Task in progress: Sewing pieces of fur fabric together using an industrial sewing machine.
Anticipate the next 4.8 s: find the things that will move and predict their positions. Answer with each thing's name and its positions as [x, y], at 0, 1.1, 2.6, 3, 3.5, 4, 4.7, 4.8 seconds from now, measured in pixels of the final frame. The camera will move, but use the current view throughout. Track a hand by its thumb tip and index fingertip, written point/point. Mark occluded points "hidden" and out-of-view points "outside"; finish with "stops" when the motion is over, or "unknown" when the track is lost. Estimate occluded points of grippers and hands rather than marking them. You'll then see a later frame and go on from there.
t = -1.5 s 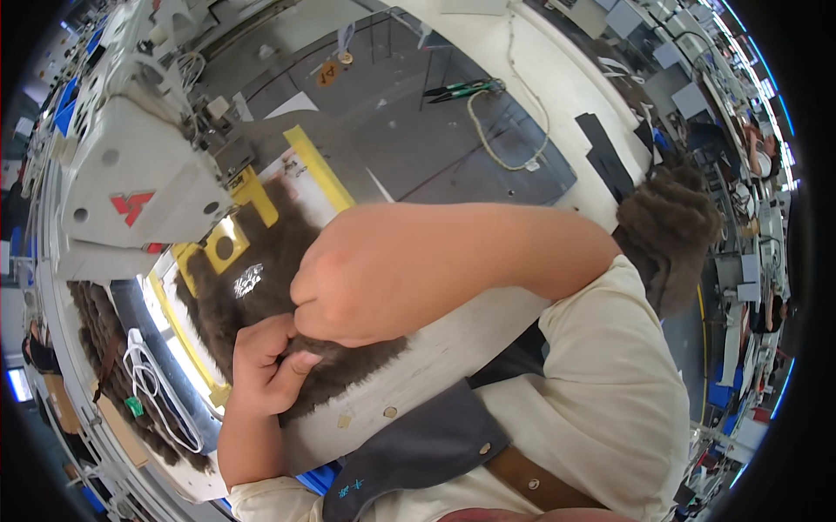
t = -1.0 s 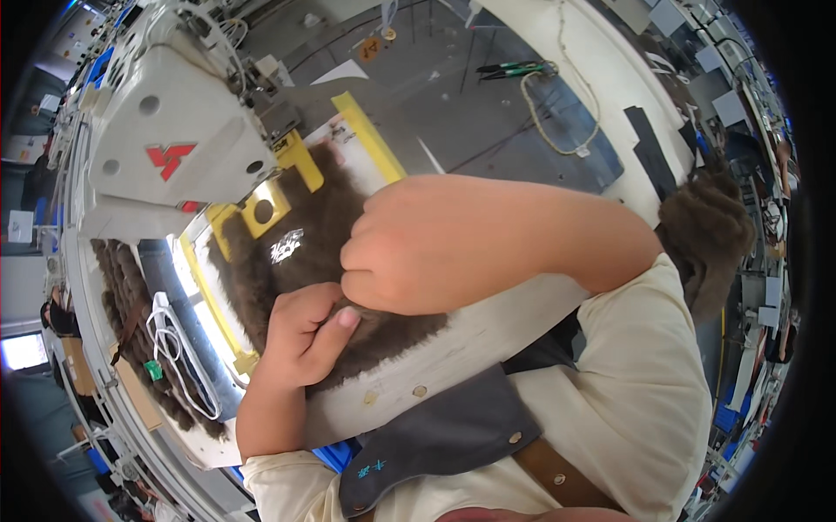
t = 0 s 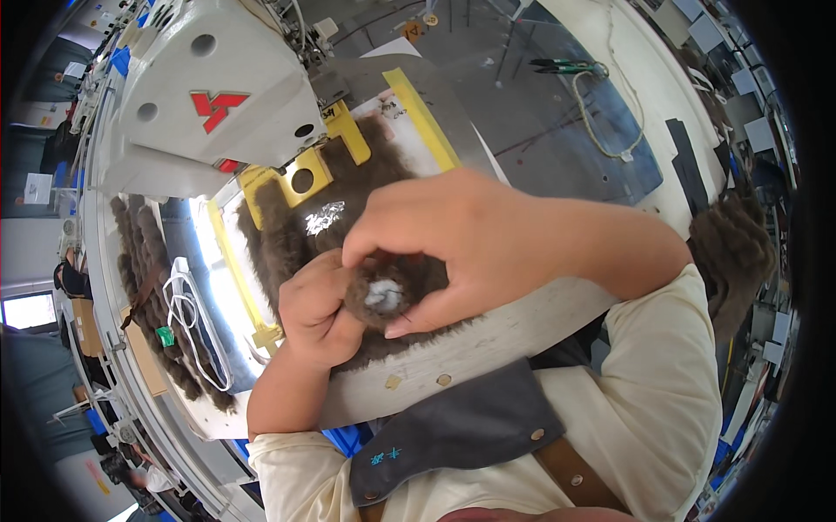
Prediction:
brown fur strip: [327, 277] [334, 264] [357, 249] [363, 249] [360, 246] [372, 244] [364, 247] [369, 252]
left hand: [371, 290]/[374, 280] [360, 267]/[375, 210] [344, 201]/[347, 187] [346, 202]/[350, 186] [345, 199]/[348, 182] [348, 199]/[348, 183] [342, 208]/[343, 175] [350, 214]/[352, 175]
right hand: [397, 310]/[382, 268] [375, 165]/[381, 149] [355, 138]/[355, 123] [355, 134]/[344, 113] [392, 145]/[360, 153] [388, 148]/[377, 157] [386, 142]/[362, 150] [386, 138]/[361, 146]

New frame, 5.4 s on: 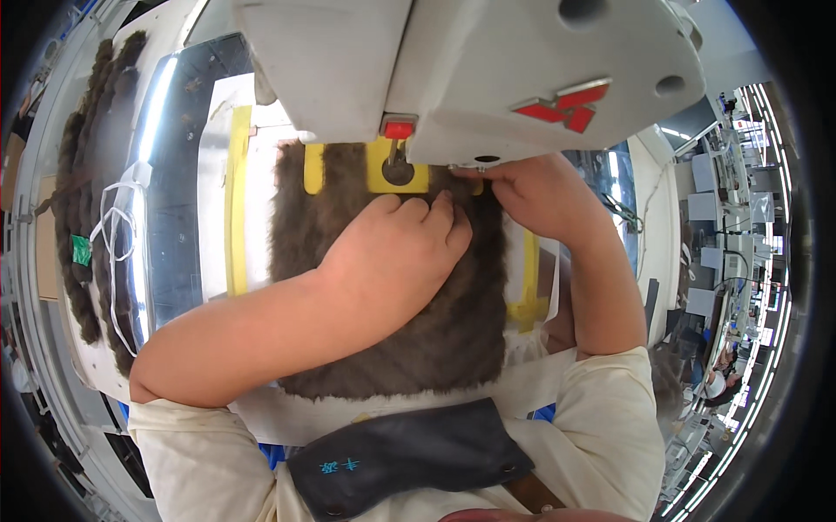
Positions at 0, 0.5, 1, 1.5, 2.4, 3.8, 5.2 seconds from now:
brown fur panel with silver logo and black straps: [418, 311] [418, 311] [418, 311] [418, 311] [418, 311] [418, 311] [450, 357]
brown fur strip: [438, 287] [444, 276] [432, 271] [404, 262] [396, 274] [417, 276] hidden
left hand: [420, 260]/[454, 212] [420, 238]/[446, 193] [407, 228]/[432, 184] [396, 208]/[416, 185] [390, 220]/[410, 198] [387, 253]/[419, 216] [433, 359]/[391, 308]
right hand: [502, 180]/[465, 172] [497, 151]/[483, 137] [483, 150]/[472, 132] [474, 200]/[441, 185] [458, 209]/[433, 200] [454, 206]/[433, 189] [453, 341]/[469, 315]

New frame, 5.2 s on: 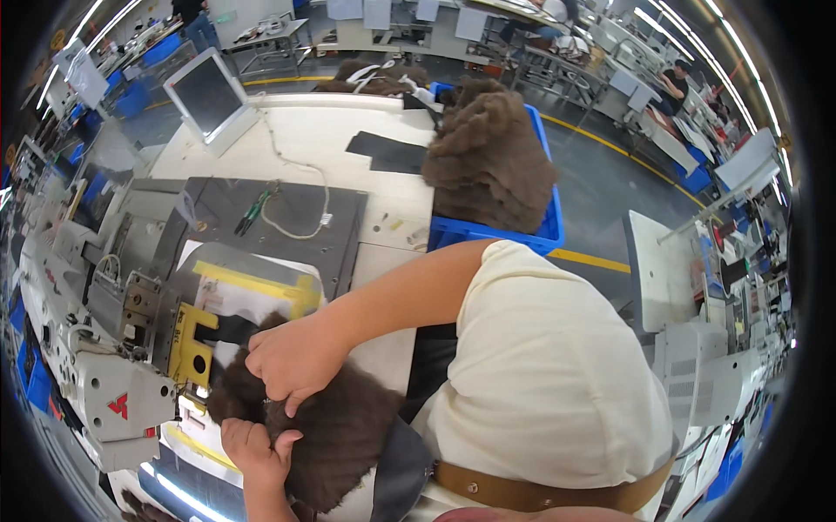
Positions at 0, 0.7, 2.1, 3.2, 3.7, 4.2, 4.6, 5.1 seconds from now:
brown fur panel with silver logo and black straps: [313, 418] [309, 409] [536, 76] [485, 147] [474, 161] [482, 159] stops
left hand: [304, 433]/[265, 444] [306, 429]/[295, 429] [294, 413]/[266, 394] [291, 413]/[267, 396] [298, 414]/[272, 394] [304, 397]/[282, 383] [305, 391]/[282, 378] [273, 470]/[256, 473]
right hand: [300, 413]/[294, 390] [280, 366]/[280, 356] [588, 31]/[553, 6] [503, 82]/[486, 73] [461, 128]/[466, 114] [488, 187]/[472, 140] [460, 159]/[444, 117] [332, 242]/[298, 228]

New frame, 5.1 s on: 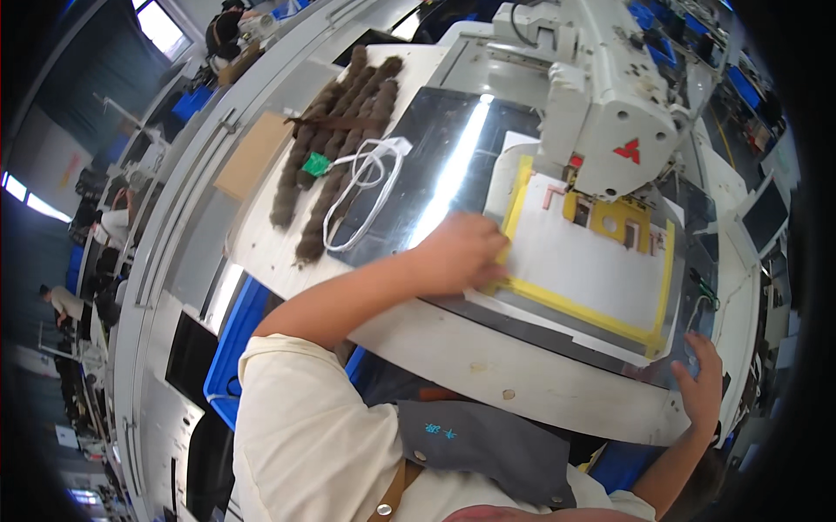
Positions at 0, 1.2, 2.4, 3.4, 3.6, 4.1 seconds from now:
brown fur panel with silver logo and black straps: hidden [314, 354] hidden [588, 303] [603, 308] [562, 349]
left hand: [501, 273]/[496, 250] [322, 340]/[334, 327] [325, 363]/[334, 341] [503, 288]/[548, 261] [536, 288]/[578, 265] [543, 275]/[552, 255]
right hand: [679, 371]/[693, 339] [667, 331]/[669, 326] [647, 331]/[648, 326] [633, 380]/[647, 333] [663, 373]/[678, 341] [638, 348]/[639, 318]

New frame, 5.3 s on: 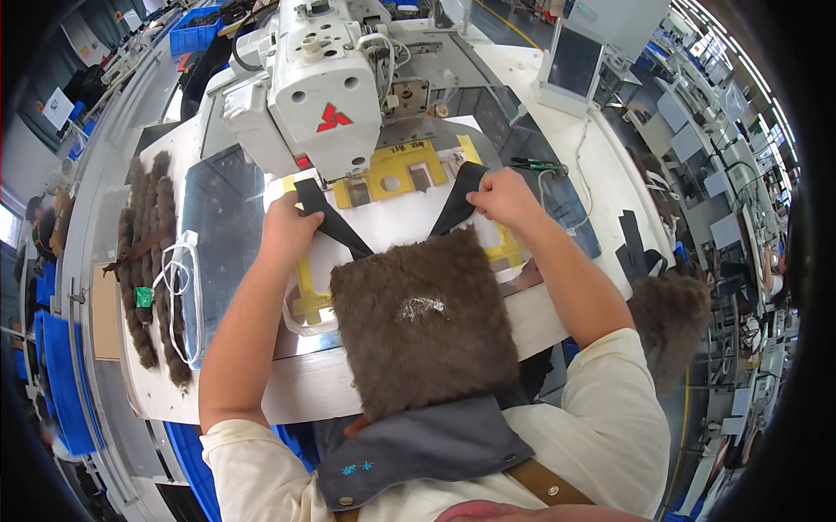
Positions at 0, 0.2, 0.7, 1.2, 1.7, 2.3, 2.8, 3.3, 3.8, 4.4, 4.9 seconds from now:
brown fur panel with silver logo and black straps: [423, 320] [425, 316] [418, 301] [420, 306] [421, 305] [412, 288] [416, 286] [418, 289] [420, 287] [416, 263] [414, 259]
left hand: [319, 215]/[310, 208] [326, 199]/[317, 188] [313, 214]/[299, 202] [350, 295]/[327, 278] [358, 276]/[344, 260] [339, 265]/[332, 239] [342, 265]/[338, 237] [345, 268]/[341, 239] [346, 265]/[341, 239] [336, 239]/[333, 214] [335, 236]/[326, 212]
right hand: [468, 198]/[483, 208] [460, 186]/[475, 194] [468, 188]/[484, 178] [476, 260]/[486, 231] [478, 267]/[481, 244] [456, 227]/[456, 206] [476, 166]/[483, 160] [440, 127]/[444, 117] [475, 236]/[475, 216] [463, 200]/[460, 187] [460, 194]/[456, 167]

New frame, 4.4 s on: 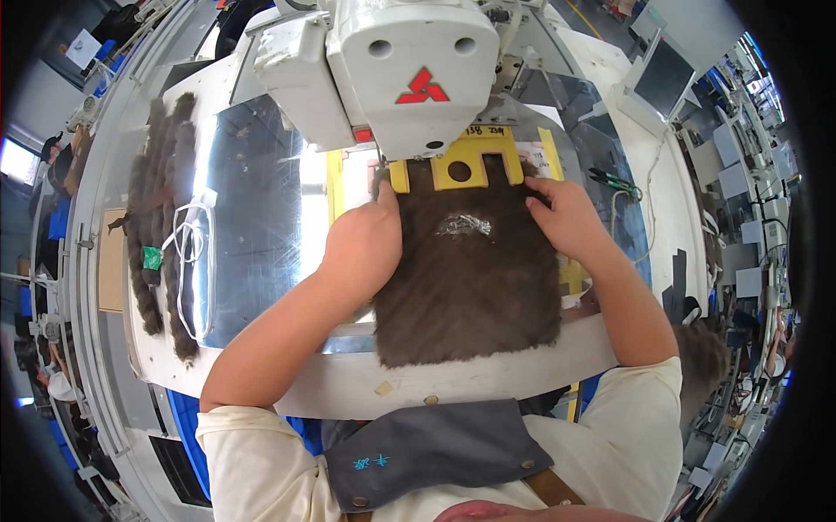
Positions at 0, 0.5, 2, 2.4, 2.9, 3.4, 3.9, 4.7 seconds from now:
brown fur strip: [178, 241] [178, 241] [178, 241] [178, 241] [178, 241] [178, 241] [163, 228] [109, 276]
left hand: [380, 219]/[380, 187] [379, 214]/[372, 183] [374, 219]/[369, 193] [373, 210]/[369, 189] [376, 211]/[367, 189] [335, 179]/[327, 174] [177, 234]/[164, 234] [120, 256]/[119, 250]
right hand: [532, 201]/[528, 183] [530, 194]/[528, 160] [527, 198]/[523, 173] [526, 192]/[521, 168] [527, 193]/[522, 168] [531, 186]/[524, 160] [525, 186]/[518, 161] [525, 181]/[519, 155]

